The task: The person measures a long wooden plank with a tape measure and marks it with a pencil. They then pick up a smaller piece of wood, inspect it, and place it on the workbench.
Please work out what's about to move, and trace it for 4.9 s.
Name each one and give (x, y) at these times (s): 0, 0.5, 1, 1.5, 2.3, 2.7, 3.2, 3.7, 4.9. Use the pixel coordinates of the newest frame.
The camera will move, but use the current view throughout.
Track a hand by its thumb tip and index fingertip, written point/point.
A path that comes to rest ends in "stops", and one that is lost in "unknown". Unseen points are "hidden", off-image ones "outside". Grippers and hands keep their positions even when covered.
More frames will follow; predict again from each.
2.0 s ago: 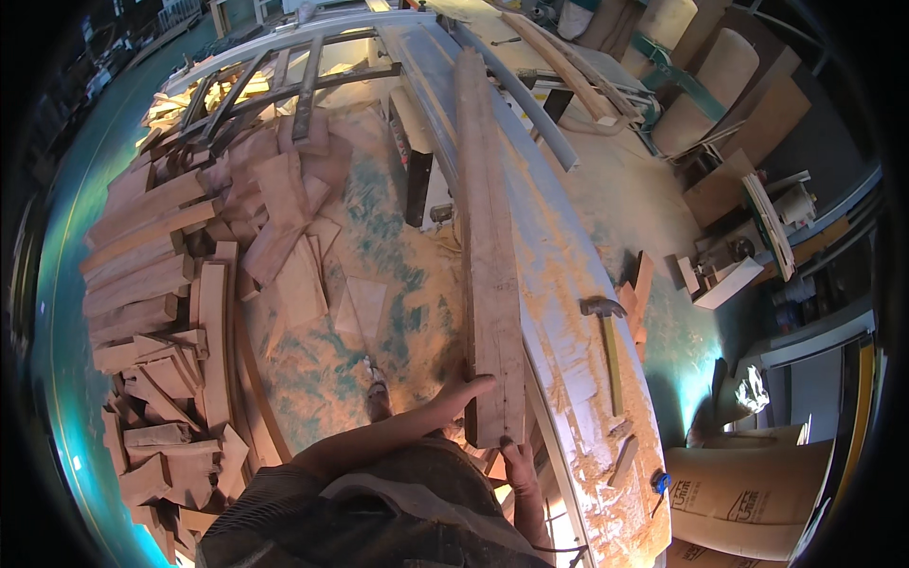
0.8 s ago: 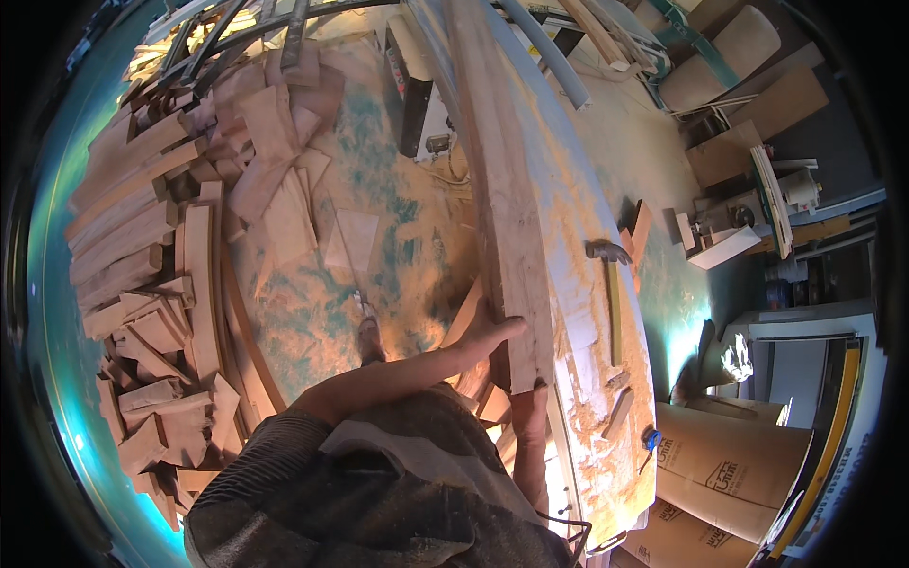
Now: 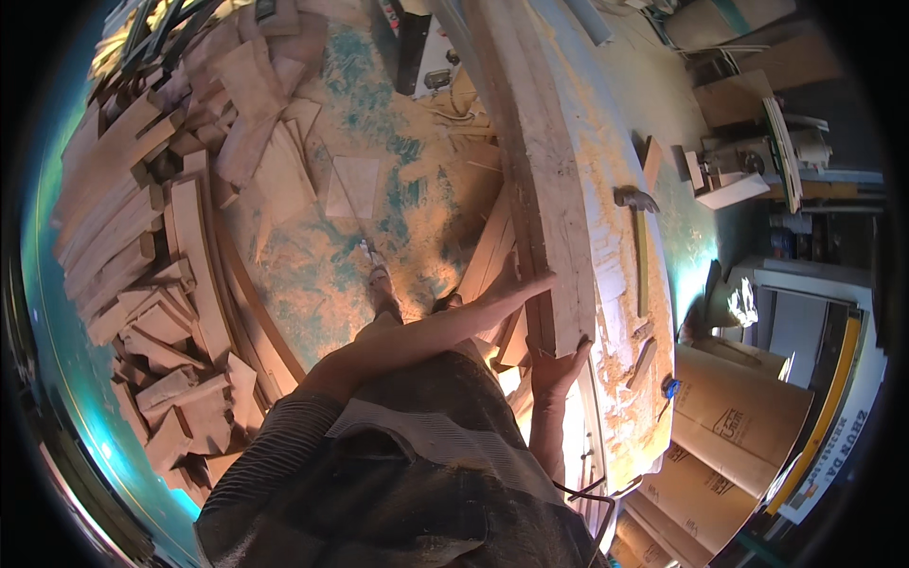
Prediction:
long weathered wooden beam: (544, 163) (512, 147) (512, 151) (493, 174) (424, 323) (460, 322) (436, 426) (471, 468) (386, 494)
left hand: (559, 276)/(536, 251) (487, 159)/(486, 174) (437, 49)/(466, 70) (536, 71)/(541, 89) (573, 186)/(567, 200) (505, 305)/(497, 310) (414, 467)/(401, 460) (492, 473)/(479, 466) (415, 418)/(423, 418)
right hand: (595, 342)/(578, 317) (585, 346)/(565, 325) (599, 331)/(569, 306) (544, 348)/(538, 334) (401, 482)/(419, 462) (276, 453)/(286, 445) (193, 347)/(207, 335) (290, 371)/(306, 362) (373, 220)/(374, 214)

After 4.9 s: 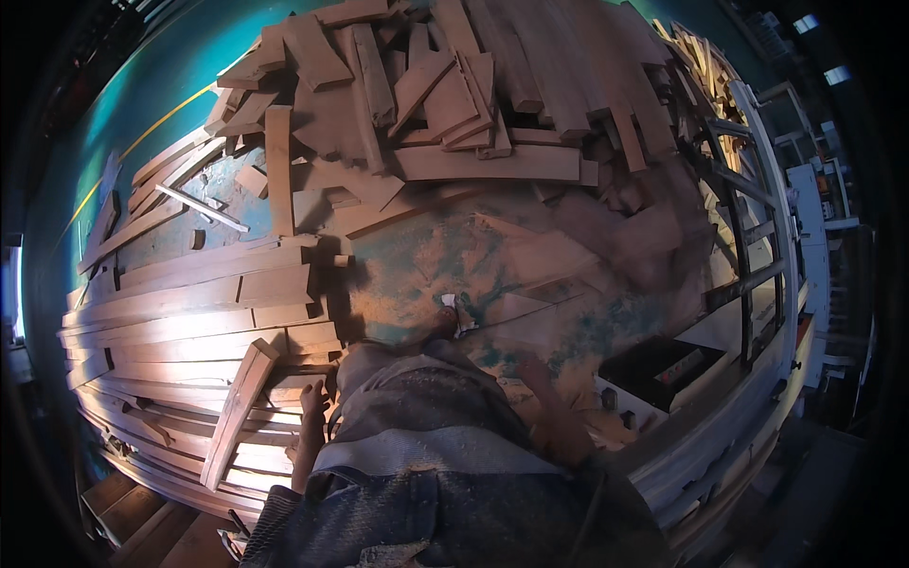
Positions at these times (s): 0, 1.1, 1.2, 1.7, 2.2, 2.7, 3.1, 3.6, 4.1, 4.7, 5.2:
stack of short wide boards: (462, 109) (462, 109) (462, 109) (462, 109) (460, 106) (458, 108) (457, 108) (449, 217) (405, 280) (456, 387) (503, 448)
left hand: (320, 379)/(318, 384) (302, 256)/(300, 262) (301, 257)/(298, 263) (344, 283)/(344, 294) (396, 354)/(400, 363) (401, 353)/(405, 362) (358, 316)/(359, 323) (391, 164)/(407, 196) (413, 243)/(403, 252) (455, 312)/(449, 307) (356, 246)/(350, 245)
right hand: (514, 366)/(517, 364) (490, 272)/(499, 278) (489, 261)/(499, 264) (476, 148)/(486, 159) (472, 133)/(502, 134) (460, 115)/(493, 124) (463, 108)/(490, 118) (467, 218)/(459, 228) (426, 305)/(412, 293) (466, 432)/(459, 418) (391, 453)/(387, 457)

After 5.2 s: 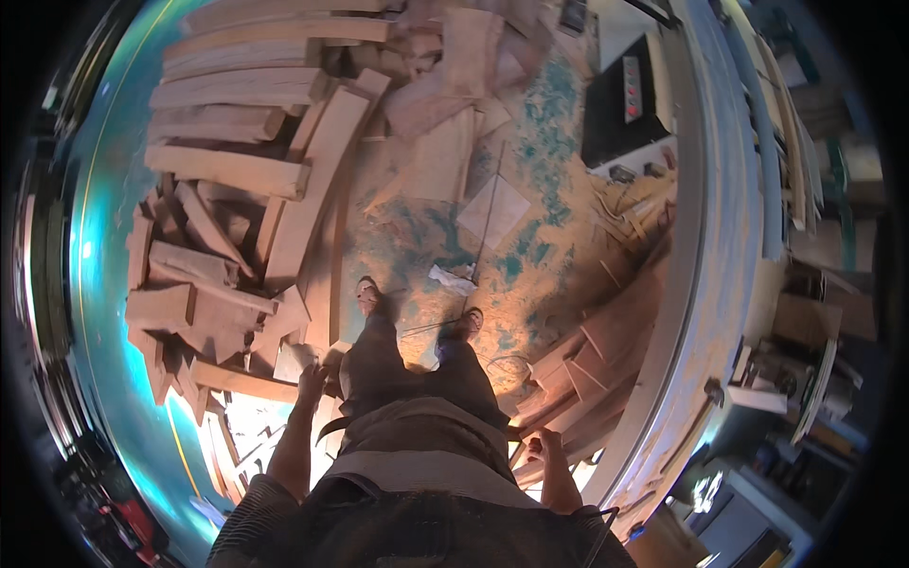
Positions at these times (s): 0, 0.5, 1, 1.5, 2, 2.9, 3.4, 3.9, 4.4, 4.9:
short angled wooden offcut: (210, 227) (210, 227) (204, 217) (213, 224) (228, 264) (432, 311) (591, 342) (579, 292) hidden hidden
left hand: (328, 366)/(325, 369) (267, 271)/(265, 275) (221, 208)/(213, 215) (235, 234)/(227, 232) (248, 292)/(237, 285) (387, 332)/(392, 317) (349, 340)/(344, 315) (354, 355)/(348, 353) (347, 357)/(344, 356) (336, 343)/(338, 350)
right hand: (535, 425)/(536, 431) (459, 290)/(465, 283) (421, 325)/(434, 317) (403, 312)/(414, 302) (406, 296)/(411, 290) (467, 314)/(455, 310) (565, 407)/(566, 397) (519, 350)/(525, 353) (489, 258)/(498, 262) (468, 210)/(471, 210)

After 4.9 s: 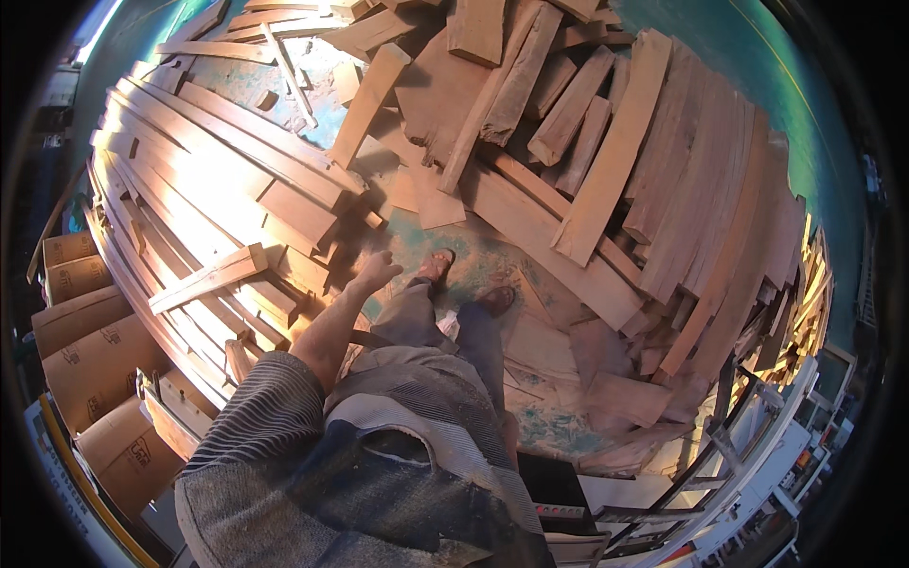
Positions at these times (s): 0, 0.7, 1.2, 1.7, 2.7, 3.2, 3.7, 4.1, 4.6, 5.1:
medium-length light wooden plank: (368, 105) (368, 105) (361, 107) (331, 140) (418, 232) (538, 120) (556, 46) stops
left hand: (399, 270)/(390, 262) (356, 290)/(354, 297) (348, 340)/(346, 348) (339, 274)/(344, 279) (417, 245)/(421, 249) (538, 161)/(528, 152) (407, 253)/(397, 254) (380, 254)/(370, 253) (392, 252)/(382, 248) (420, 242)/(413, 243)
right hand: (497, 414)/(496, 412) (504, 205)/(504, 209) (415, 58)/(436, 47) (379, 160)/(392, 137) (476, 307)/(481, 279) (530, 270)/(568, 248) (520, 328)/(532, 318) (492, 334)/(501, 331) (485, 329)/(492, 326) (496, 377)/(500, 376)

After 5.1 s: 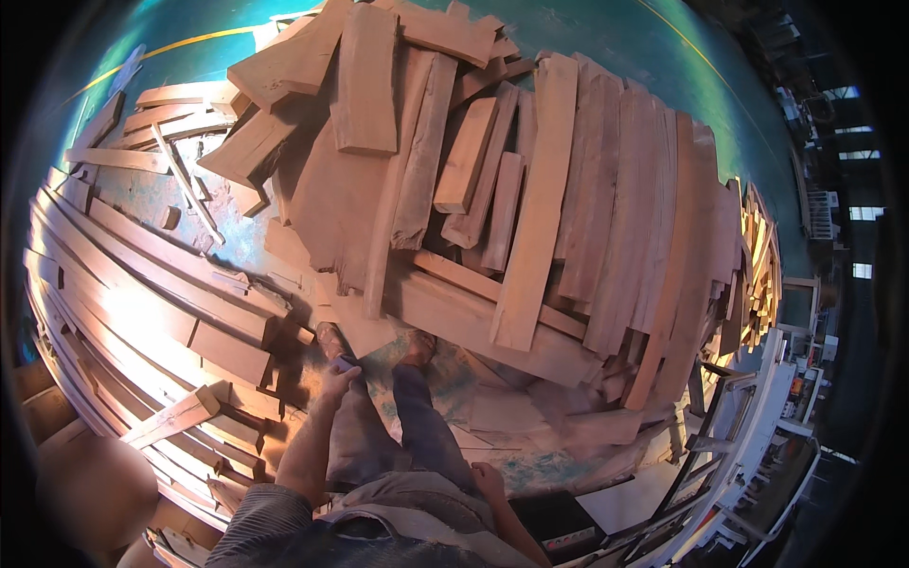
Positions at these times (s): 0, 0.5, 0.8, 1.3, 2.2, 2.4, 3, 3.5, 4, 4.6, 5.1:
thin flat wooden board: (355, 319) (359, 320) (356, 319) (362, 301) (355, 322) (351, 323) (342, 318) (342, 314) (345, 315) (359, 316) (359, 316)
long thick plank with knot: (486, 329) (486, 329) (486, 329) (486, 329) (486, 329) (486, 329) (471, 329) (462, 340) (391, 386) (349, 389) (352, 451)
left hand: (359, 368)/(353, 366) (360, 325)/(357, 324) (365, 323)/(363, 322) (378, 330)/(379, 334) (355, 334)/(354, 336) (346, 333)/(346, 335) (339, 328)/(330, 331) (336, 329)/(337, 333) (338, 350)/(351, 347) (350, 374)/(342, 374) (335, 419)/(333, 412)
right hand: (470, 470)/(473, 465) (464, 502)/(464, 499) (454, 502)/(454, 498) (411, 389)/(409, 391) (495, 391)/(503, 390) (551, 399)/(548, 404) (595, 361)/(589, 365) (574, 385)/(568, 386) (505, 486)/(503, 483) (474, 528)/(457, 536) (499, 555)/(487, 556)

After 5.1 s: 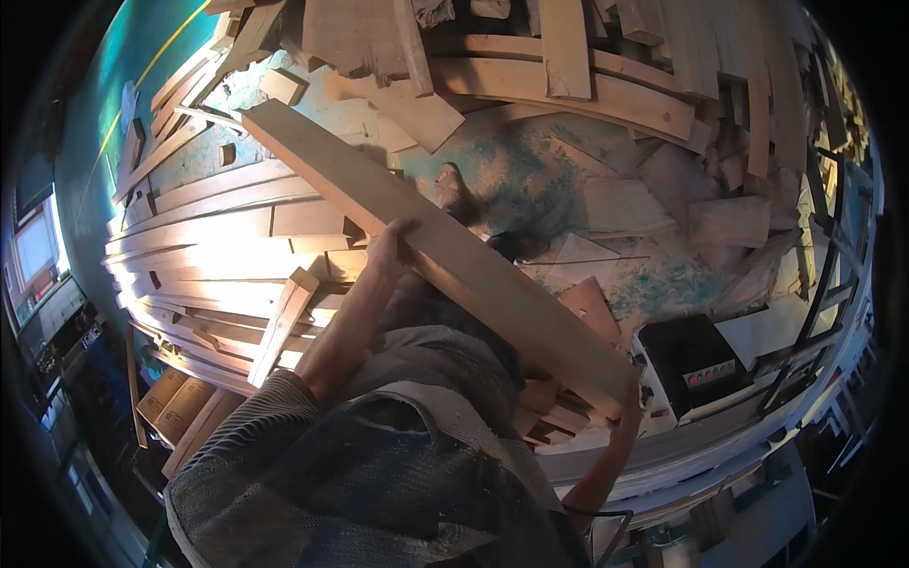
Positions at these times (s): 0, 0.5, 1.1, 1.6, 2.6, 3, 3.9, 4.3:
long thick plank with knot: (433, 248) (485, 190) (611, 278) (624, 318) (642, 421) (652, 441) (651, 447) (655, 458)
left hand: (409, 219)/(410, 218) (432, 212)/(443, 145) (644, 162)/(664, 178) (723, 322)/(728, 346) (676, 450)/(656, 455) (693, 456)/(684, 450) (659, 431)/(667, 418) (636, 455)/(645, 442)
right hand: (634, 382)/(621, 388) (653, 387)/(647, 370) outside/(597, 549) (458, 559)/(481, 553) (454, 511)/(459, 494) (487, 510)/(489, 490) (556, 485)/(553, 502) (560, 479)/(562, 502)

